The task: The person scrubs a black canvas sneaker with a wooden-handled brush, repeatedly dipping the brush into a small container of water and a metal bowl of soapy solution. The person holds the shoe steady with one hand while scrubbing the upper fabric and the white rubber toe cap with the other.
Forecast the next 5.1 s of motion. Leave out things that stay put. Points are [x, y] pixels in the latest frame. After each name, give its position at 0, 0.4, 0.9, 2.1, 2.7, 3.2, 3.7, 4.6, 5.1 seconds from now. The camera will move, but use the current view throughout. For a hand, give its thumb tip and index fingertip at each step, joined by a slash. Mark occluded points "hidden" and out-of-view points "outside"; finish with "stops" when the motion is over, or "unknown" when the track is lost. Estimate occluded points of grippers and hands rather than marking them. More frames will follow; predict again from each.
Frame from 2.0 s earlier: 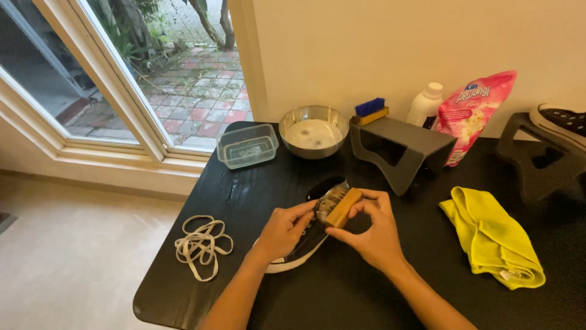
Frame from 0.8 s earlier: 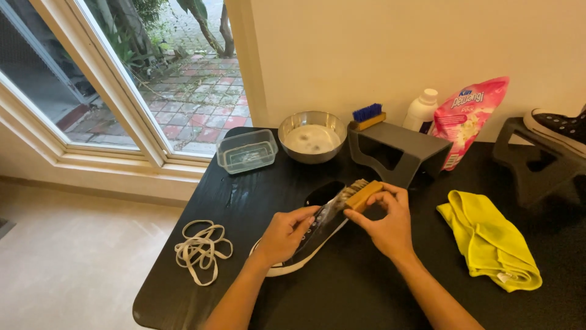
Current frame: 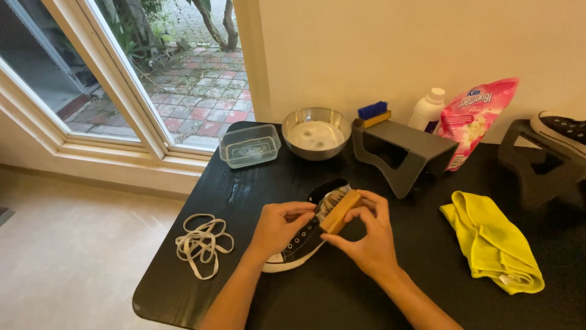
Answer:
wooden brush with pale bristles: [338, 210] [340, 207] [318, 241] [335, 215] [342, 212] [344, 208] [319, 236] [307, 245] [322, 227]
left hand: [313, 216]/[316, 206] [311, 215]/[316, 206] [309, 214]/[315, 206] [312, 213]/[318, 206] [313, 214]/[319, 207] [314, 213]/[319, 207] [314, 211]/[319, 204] [305, 212]/[312, 205] [297, 211]/[305, 214]
right hand: [325, 236]/[348, 223] [331, 235]/[350, 219] [324, 270]/[340, 255] [332, 242]/[360, 230] [332, 237]/[365, 229] [334, 232]/[367, 229] [310, 262]/[336, 250] [303, 278]/[331, 258] [318, 253]/[346, 242]

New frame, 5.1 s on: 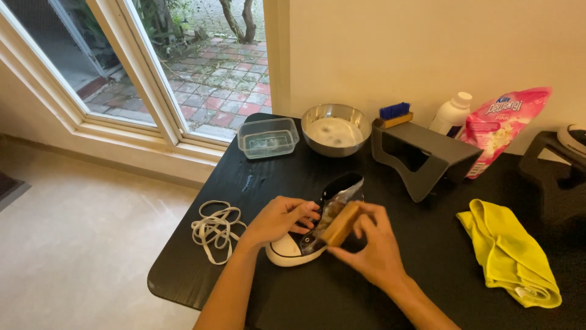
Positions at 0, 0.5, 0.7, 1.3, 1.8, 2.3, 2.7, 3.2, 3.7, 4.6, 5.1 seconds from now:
wooden brush with pale bristles: [338, 223] [324, 234] [341, 217] [332, 236] [368, 197] [371, 198] [380, 201] [357, 214] [383, 198] [344, 228] [363, 211]
left hand: [315, 205]/[321, 209] [314, 203]/[320, 213] [313, 203]/[320, 213] [314, 202]/[323, 211] [327, 202]/[334, 197] [329, 204]/[337, 197] [330, 211]/[336, 202] [330, 211]/[334, 206] [332, 214]/[333, 206] [328, 210]/[330, 208] [330, 210]/[332, 206]
right hand: [331, 249]/[361, 240] [317, 264]/[347, 248] [334, 241]/[364, 235] [332, 268]/[357, 243] [355, 217]/[389, 218] [361, 220]/[396, 216] [366, 220]/[403, 218] [348, 243]/[381, 229] [371, 215]/[402, 212] [340, 255]/[368, 241] [352, 232]/[381, 231]

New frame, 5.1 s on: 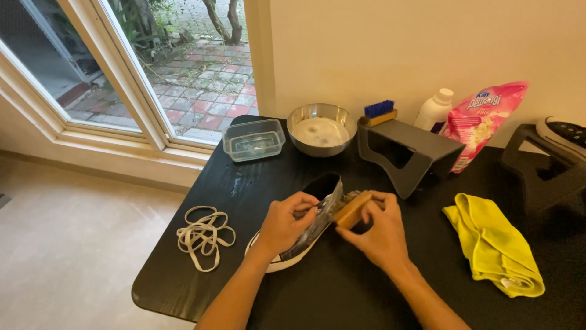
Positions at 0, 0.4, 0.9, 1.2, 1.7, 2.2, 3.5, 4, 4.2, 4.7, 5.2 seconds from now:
wooden brush with pale bristles: [351, 208] [341, 215] [307, 244] [327, 225] [338, 211] [325, 229] [347, 210] [368, 189] [356, 194] [360, 202] [337, 207]
left hand: [316, 209]/[319, 205] [317, 206]/[320, 204] [317, 205]/[321, 202] [315, 205]/[325, 195] [316, 205]/[327, 197] [312, 204]/[321, 194] [307, 214]/[318, 201] [319, 225]/[333, 218] [318, 225]/[332, 219] [308, 211]/[312, 206] [311, 211]/[317, 204]
right hand: [341, 230]/[369, 228] [330, 236]/[358, 231] [301, 273]/[332, 259] [323, 252]/[353, 245] [337, 237]/[361, 236] [329, 254]/[350, 246] [349, 240]/[372, 229] [358, 218]/[388, 214] [356, 221]/[378, 217] [351, 229]/[384, 217] [330, 231]/[362, 219]

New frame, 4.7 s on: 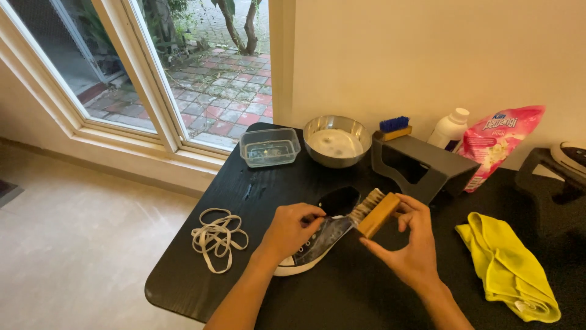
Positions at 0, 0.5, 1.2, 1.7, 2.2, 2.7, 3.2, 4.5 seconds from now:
black canvas sneaker: [319, 238] [316, 240] [320, 237] [326, 226] [321, 232] [317, 238] [316, 242] [320, 234]
wooden brush with pale bristles: [375, 214] [352, 217] [346, 224] [317, 256] [329, 245] [385, 212] [392, 209] [355, 233]
left hand: [322, 220]/[326, 215] [326, 219]/[332, 213] [326, 214]/[331, 212] [327, 214]/[330, 211] [325, 216]/[331, 215] [317, 227]/[322, 226] [364, 214]/[353, 224] [363, 200]/[350, 207]
right hand: [365, 240]/[399, 230] [344, 240]/[376, 231] [334, 248]/[368, 240] [309, 287]/[337, 267] [322, 275]/[350, 257] [376, 233]/[410, 226] [387, 231]/[421, 223] [346, 260]/[376, 243]

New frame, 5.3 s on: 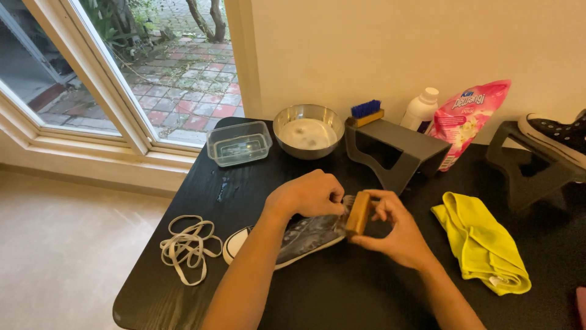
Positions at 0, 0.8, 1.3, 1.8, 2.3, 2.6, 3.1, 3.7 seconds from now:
black canvas sneaker: [295, 237] [301, 233] [300, 228] [301, 228] [297, 229] [297, 233] [299, 236] [305, 228]
wooden brush with pale bristles: [355, 214] [318, 238] [360, 207] [373, 200] [352, 209] [364, 218] [371, 208] [377, 197]
left hand: [347, 208]/[325, 208] [345, 189]/[333, 201] [343, 181]/[333, 192] [345, 189]/[332, 197] [342, 191]/[326, 199] [348, 207]/[329, 211] [353, 217]/[333, 219] [348, 188]/[338, 199]
right hand: [350, 240]/[385, 223] [310, 269]/[340, 252] [349, 227]/[379, 226] [362, 221]/[398, 218] [342, 237]/[380, 227] [364, 241]/[394, 223] [369, 230]/[399, 218] [362, 217]/[394, 219]

